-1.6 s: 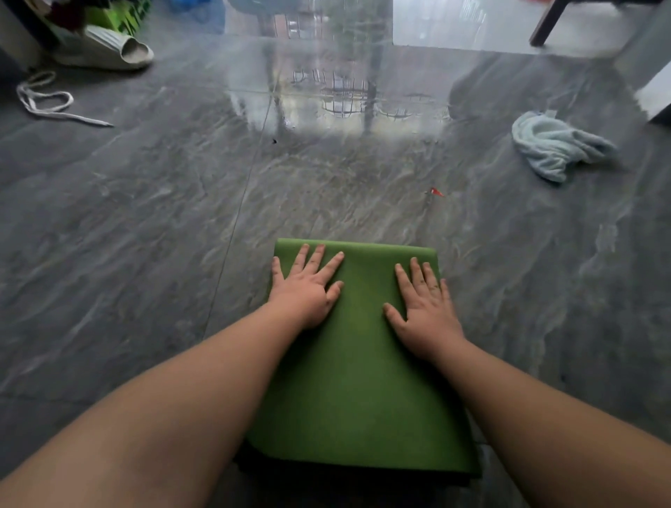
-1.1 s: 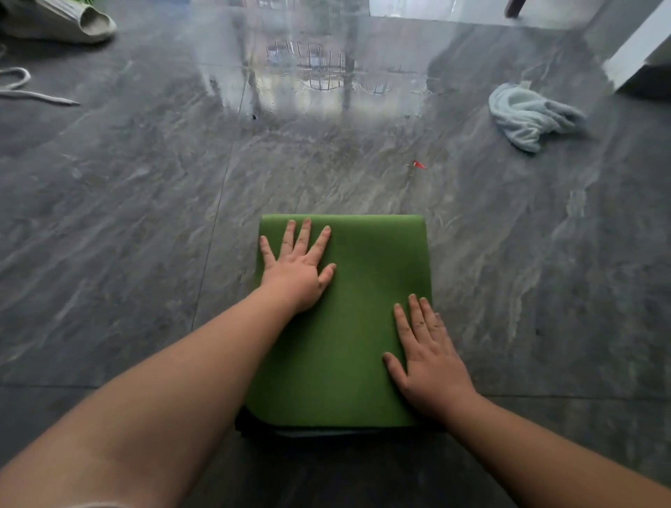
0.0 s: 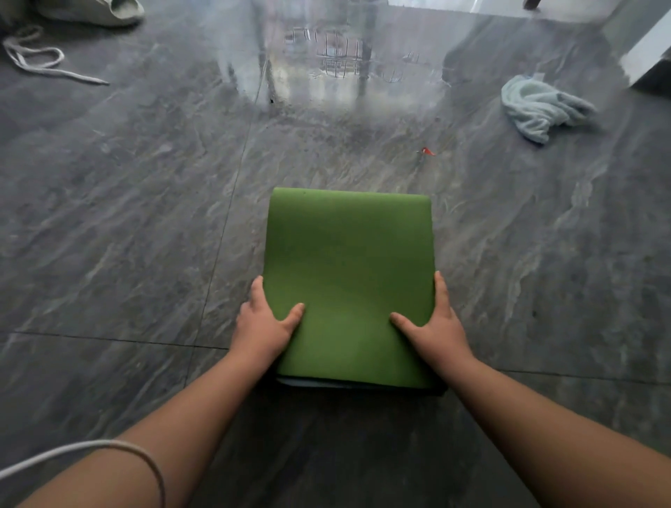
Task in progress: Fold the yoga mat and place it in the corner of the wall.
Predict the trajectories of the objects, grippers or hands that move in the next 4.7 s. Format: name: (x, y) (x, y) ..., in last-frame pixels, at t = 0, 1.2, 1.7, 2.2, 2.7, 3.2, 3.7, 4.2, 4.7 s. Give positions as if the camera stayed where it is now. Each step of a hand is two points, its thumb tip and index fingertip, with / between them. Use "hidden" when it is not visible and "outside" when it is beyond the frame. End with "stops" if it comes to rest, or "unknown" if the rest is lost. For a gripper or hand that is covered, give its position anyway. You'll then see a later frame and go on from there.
green folded yoga mat: (351, 285) hidden hidden hidden hidden hidden hidden outside outside

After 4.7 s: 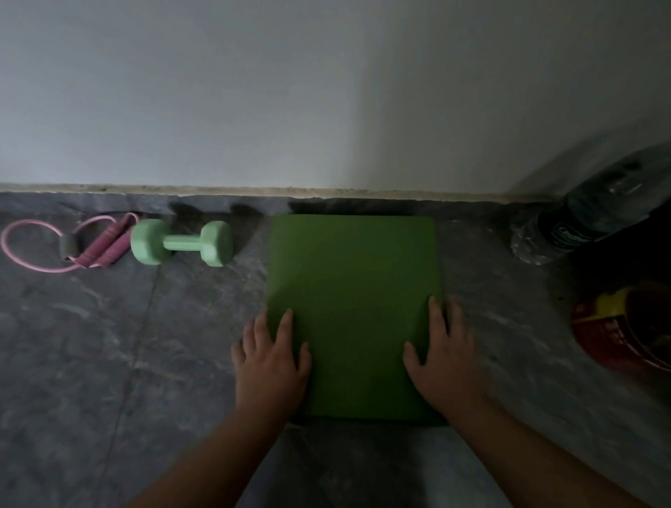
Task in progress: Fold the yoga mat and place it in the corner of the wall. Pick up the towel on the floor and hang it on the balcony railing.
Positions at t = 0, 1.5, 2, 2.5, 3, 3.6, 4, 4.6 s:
green folded yoga mat: (355, 314) (357, 295) (360, 302) (361, 311) (310, 413) (310, 413) (310, 413) hidden
left hand: (304, 343)/(286, 312) (334, 396)/(353, 355) (349, 265)/(344, 224) (350, 260)/(342, 227) (255, 299)/(235, 233) unknown
right hand: (405, 342)/(433, 299) (383, 417)/(375, 357) (377, 258)/(384, 223) (369, 255)/(381, 223) (381, 294)/(396, 216) unknown

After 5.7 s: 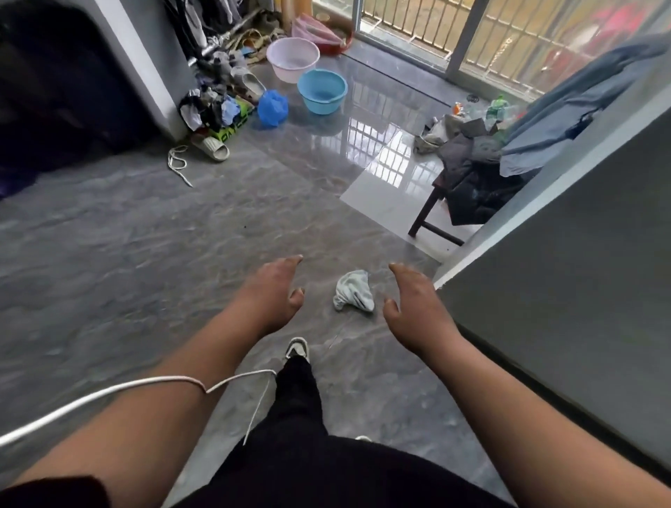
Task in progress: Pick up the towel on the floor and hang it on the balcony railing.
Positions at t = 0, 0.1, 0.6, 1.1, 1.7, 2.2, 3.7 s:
light blue cartoon-print towel: (354, 291) (354, 291) (354, 291) (353, 289) (352, 269) (353, 133) outside
left hand: (301, 289)/(297, 256) (305, 263)/(301, 235) (336, 245)/(339, 230) (342, 295)/(340, 286) (340, 268)/(345, 265) (329, 118)/(339, 95) outside
right hand: (389, 296)/(394, 262) (381, 275)/(384, 246) (372, 258)/(377, 245) (352, 301)/(356, 292) (362, 270)/(361, 266) (373, 127)/(372, 116) outside

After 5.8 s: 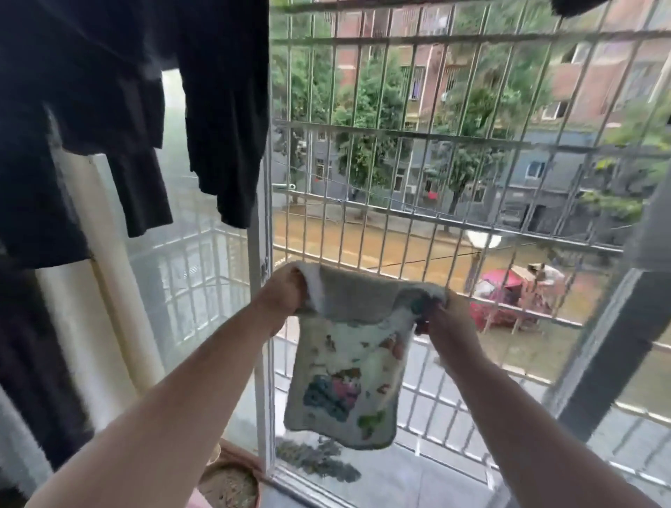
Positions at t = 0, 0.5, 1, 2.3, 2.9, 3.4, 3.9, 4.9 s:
light blue cartoon-print towel: (348, 356) (384, 247) (430, 218) (425, 219) (423, 233) (425, 231) (424, 227) (417, 232)
left hand: (308, 275)/(317, 280) (355, 219)/(360, 218) (399, 190)/(404, 188) (408, 208)/(412, 190) (401, 213)/(404, 214) (393, 212)/(401, 216) (397, 211)/(403, 202) (476, 338)/(503, 325)
right hand: (408, 298)/(404, 306) (439, 245)/(432, 236) (472, 209)/(467, 208) (447, 208)/(460, 203) (454, 230)/(451, 226) (464, 228)/(454, 227) (461, 227)/(464, 219) (506, 386)/(550, 385)

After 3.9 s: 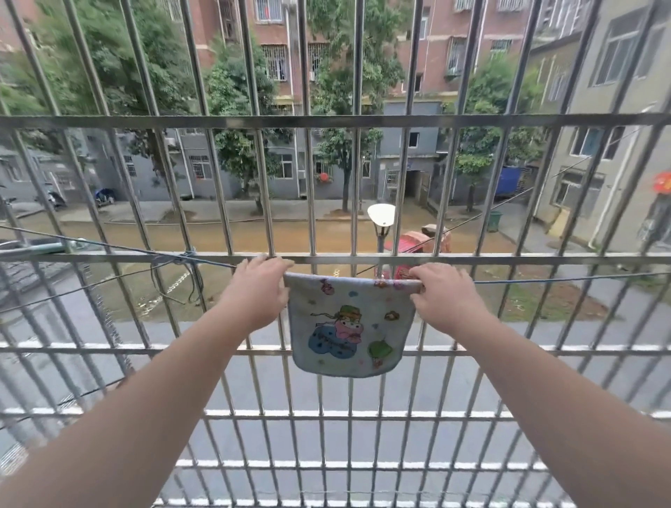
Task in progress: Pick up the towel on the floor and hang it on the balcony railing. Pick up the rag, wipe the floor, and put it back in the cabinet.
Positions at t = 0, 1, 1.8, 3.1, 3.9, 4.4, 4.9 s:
light blue cartoon-print towel: (349, 325) (349, 428) hidden hidden hidden hidden hidden
left hand: (284, 286)/(291, 260) outside unknown

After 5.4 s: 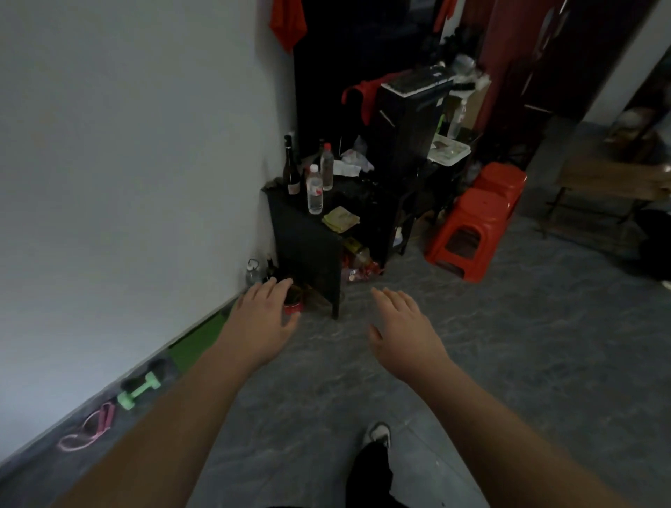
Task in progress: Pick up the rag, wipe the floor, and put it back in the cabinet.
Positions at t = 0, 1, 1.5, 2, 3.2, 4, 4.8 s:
olive-yellow rag: (340, 219) (340, 219) (337, 216) (363, 203) outside hidden hidden
left hand: (297, 311)/(287, 276) (320, 211)/(319, 203) (316, 223)/(319, 219) (352, 204)/(355, 202) outside unknown
right hand: (367, 319)/(376, 283) (336, 210)/(341, 203) (338, 221)/(338, 215) (365, 208)/(367, 199) outside unknown

